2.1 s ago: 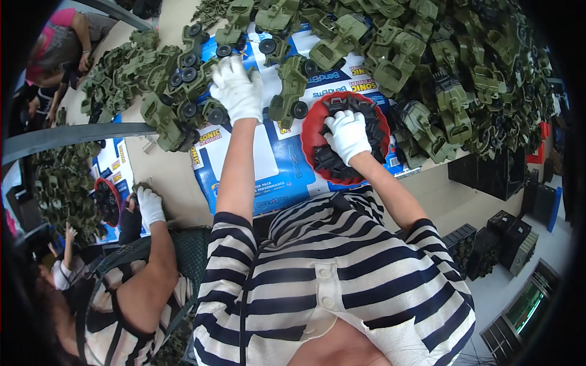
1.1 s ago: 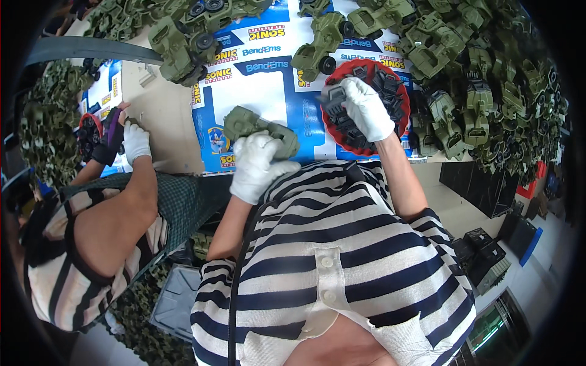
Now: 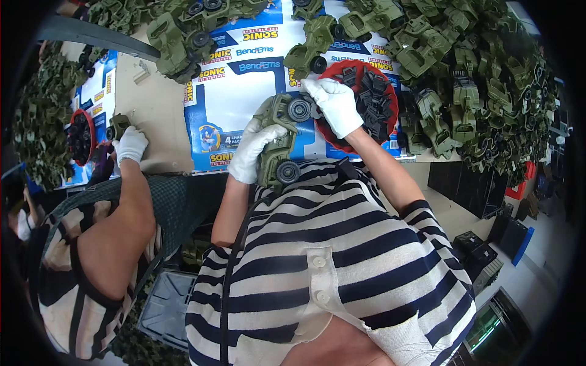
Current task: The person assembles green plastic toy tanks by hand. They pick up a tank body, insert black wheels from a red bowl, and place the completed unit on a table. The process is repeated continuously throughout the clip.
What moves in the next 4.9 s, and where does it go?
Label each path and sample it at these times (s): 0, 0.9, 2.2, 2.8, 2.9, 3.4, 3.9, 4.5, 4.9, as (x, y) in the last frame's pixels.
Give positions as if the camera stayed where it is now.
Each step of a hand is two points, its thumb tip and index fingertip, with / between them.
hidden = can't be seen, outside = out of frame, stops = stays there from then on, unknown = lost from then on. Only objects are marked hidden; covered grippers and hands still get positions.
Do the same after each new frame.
green toy jeep: (279, 139) (293, 148) (303, 139) (297, 72) stops
green toy jeep: hidden hidden hidden (238, 6) (238, 6) outside (299, 112) (309, 134) (312, 133)
black plastic toy part: (309, 99) (316, 94) (300, 91) hidden hidden hidden hidden hidden hidden
black plastic toy part: hidden hidden hidden hidden hidden (351, 80) (331, 86) stops
left hand: (281, 129)/(277, 102) (305, 135)/(295, 98) (283, 108)/(291, 86) (257, 59)/(249, 49) (250, 32)/(243, 17) (254, 18)/outside (309, 125)/(301, 82) (316, 138)/(315, 103) (321, 134)/(324, 104)
right hand: (306, 86)/(303, 94) (331, 101)/(310, 88) (296, 120)/(304, 82) (336, 93)/(341, 79) (342, 100)/(349, 82) (346, 99)/(349, 87) (337, 86)/(342, 83) (347, 97)/(329, 77) (350, 94)/(332, 80)

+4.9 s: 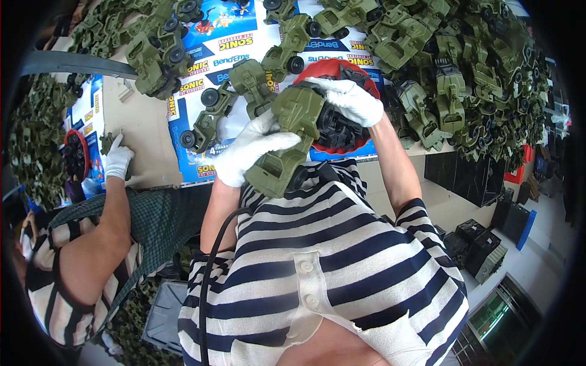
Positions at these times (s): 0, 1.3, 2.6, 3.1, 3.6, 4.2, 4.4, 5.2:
green toy jeep: (286, 139) (270, 94) (241, 61) stops
green toy jeep: (207, 119) (215, 99) (214, 164) (273, 146) (285, 130) (295, 149) (294, 144) (327, 45)
black plastic toy part: (309, 87) (280, 50) hidden hidden hidden hidden hidden hidden
black plastic toy part: hidden hidden (307, 98) (290, 87) (286, 81) (286, 104) (282, 97) hidden
left hand: (295, 140)/(298, 107) (239, 104)/(203, 74) (225, 166)/(211, 133) (283, 142)/(267, 109) (298, 126)/(264, 99) (291, 121)/(275, 96) (289, 108)/(279, 90) (168, 88)/(141, 85)
right hand: (325, 95)/(306, 82) (281, 64)/(293, 42) (325, 100)/(307, 87) (310, 94)/(288, 81) (302, 75)/(281, 78) (292, 113)/(287, 95) (298, 100)/(293, 89) (367, 16)/(361, 9)

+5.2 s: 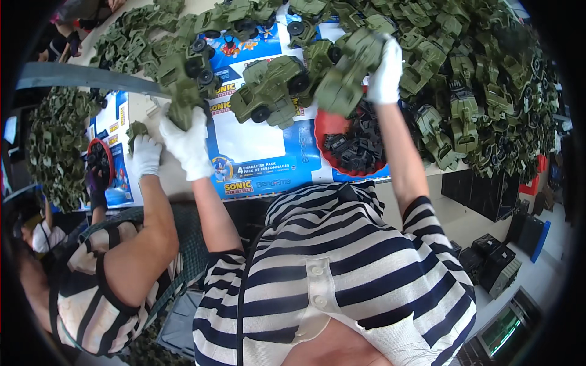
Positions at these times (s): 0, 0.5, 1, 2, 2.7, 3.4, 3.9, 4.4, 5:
green toy jeep: (183, 96) (295, 135) (272, 152) (301, 168) (301, 168) (309, 160) (305, 165) (316, 128) (329, 56)
green toy jeep: (201, 71) (201, 71) (201, 71) (201, 71) (201, 71) (201, 71) (201, 71) (201, 71) (209, 85)
black plastic toy part: hidden hidden (368, 127) (329, 116) (334, 114) (325, 111) (308, 123) hidden hidden
left hand: (200, 109)/(172, 104) (277, 161)/(248, 125) (272, 141)/(255, 111) (311, 167)/(312, 116) (318, 155)/(316, 114) (323, 151)/(313, 108) (301, 156)/(304, 111) (264, 102)/(249, 91) (219, 110)/(194, 110)
right hand: (387, 44)/(381, 36) (323, 125)/(321, 109) (359, 134)/(369, 122) (343, 128)/(325, 112) (345, 115)/(329, 103) (340, 119)/(322, 105) (309, 149)/(315, 114) (327, 78)/(326, 66) (382, 87)/(383, 80)

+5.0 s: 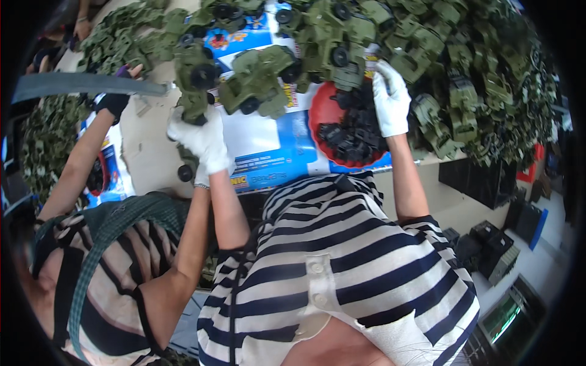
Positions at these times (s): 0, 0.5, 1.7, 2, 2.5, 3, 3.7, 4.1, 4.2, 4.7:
green toy jeep: (194, 82) (304, 116) (302, 155) (304, 171) (307, 177) (310, 178) (315, 168) (316, 173) (316, 175) (295, 128)
green toy jeep: (189, 163) (189, 163) (189, 163) (189, 163) (189, 163) (189, 163) (189, 163) (189, 163) (189, 163) (179, 141)
black plastic toy part: hidden hidden (367, 83) (350, 105) (337, 125) (333, 115) (325, 107) (308, 115) (310, 117) hidden
left hand: (207, 106)/(182, 108) (270, 130)/(225, 101) (309, 154)/(289, 101) (314, 171)/(307, 112) (319, 182)/(318, 118) (332, 169)/(326, 120) (332, 154)/(307, 101) (314, 142)/(299, 106) (310, 135)/(300, 110) (199, 129)/(176, 134)
right hand: (377, 74)/(377, 67) (322, 149)/(325, 112) (364, 87)/(375, 94) (362, 108)/(365, 105) (350, 135)/(340, 114) (350, 129)/(336, 112) (345, 111)/(325, 101) (317, 126)/(311, 106) (313, 132)/(312, 110) (306, 89)/(314, 69)

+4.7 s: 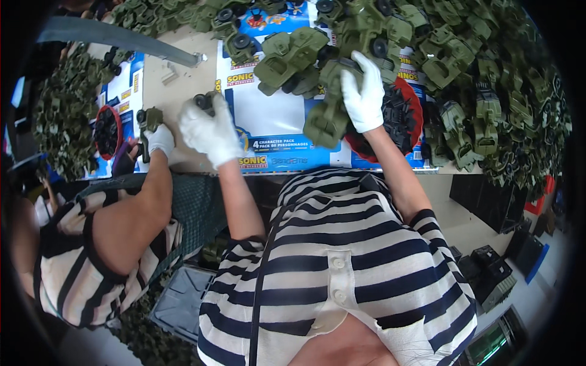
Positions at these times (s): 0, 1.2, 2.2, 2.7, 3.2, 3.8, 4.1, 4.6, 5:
green toy jeep: (289, 59) (289, 59) (289, 59) (289, 59) (289, 59) (289, 59) (289, 59) (268, 62) (272, 111)
green toy jeep: (333, 102) (345, 81) stops
green toy jeep: (207, 110) (265, 140) (318, 147) (328, 150) (341, 139) (350, 154) (334, 131) (254, 135) (250, 131)
black plastic toy part: hidden (376, 115) (370, 126) (364, 102) (366, 91) (344, 108) (331, 76) hidden hidden
left hand: (228, 101)/(203, 103) (274, 135)/(259, 112) (309, 168)/(333, 114) (346, 151)/(347, 113) (357, 138)/(341, 91) (340, 119)/(338, 97) (320, 112)/(307, 85) (263, 133)/(250, 118) (253, 124)/(244, 112)
right hand: (341, 76)/(351, 59) (372, 131)/(376, 103) (378, 144)/(375, 104) (379, 106)/(359, 92) (380, 95)/(359, 84) (349, 124)/(352, 101) (330, 94)/(333, 73) (274, 72)/(257, 47) (300, 151)/(275, 151)

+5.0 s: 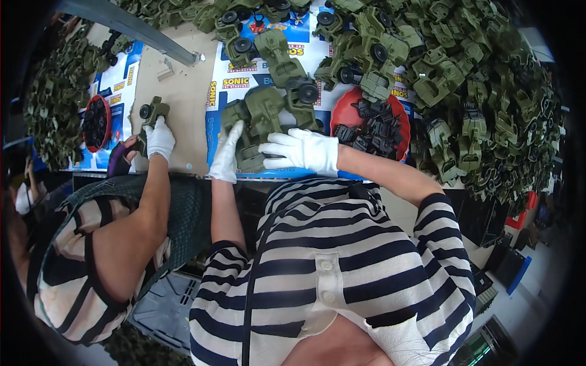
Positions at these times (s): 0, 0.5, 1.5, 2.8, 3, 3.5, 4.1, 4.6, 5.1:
green toy jeep: (266, 117) (272, 138) (272, 149) (305, 148) (338, 164) (455, 224) (506, 223) (549, 175) (542, 157)
green toy jeep: (305, 114) (305, 114) (305, 114) (335, 148) (363, 167) (457, 235) (504, 238) (546, 181) hidden
green toy jeep: (241, 135) (241, 138) (238, 143) (278, 150) (314, 162) (458, 217) (510, 212) (548, 166) hidden
left hand: (244, 129)/(236, 116) (253, 134)/(221, 131) (266, 152)/(218, 143) (258, 157)/(252, 141) (286, 168)/(275, 147) (455, 215)/(450, 201) (517, 221)/(512, 200) (552, 175)/(548, 163) (538, 158)/(543, 151)
right hand: (290, 158)/(266, 156) (299, 119)/(313, 105) (267, 81)/(286, 50) (352, 163)/(325, 145) (389, 189)/(374, 168) (465, 248)/(461, 229) (502, 241)/(501, 227) (547, 186)/(545, 176) (533, 144)/(530, 144)

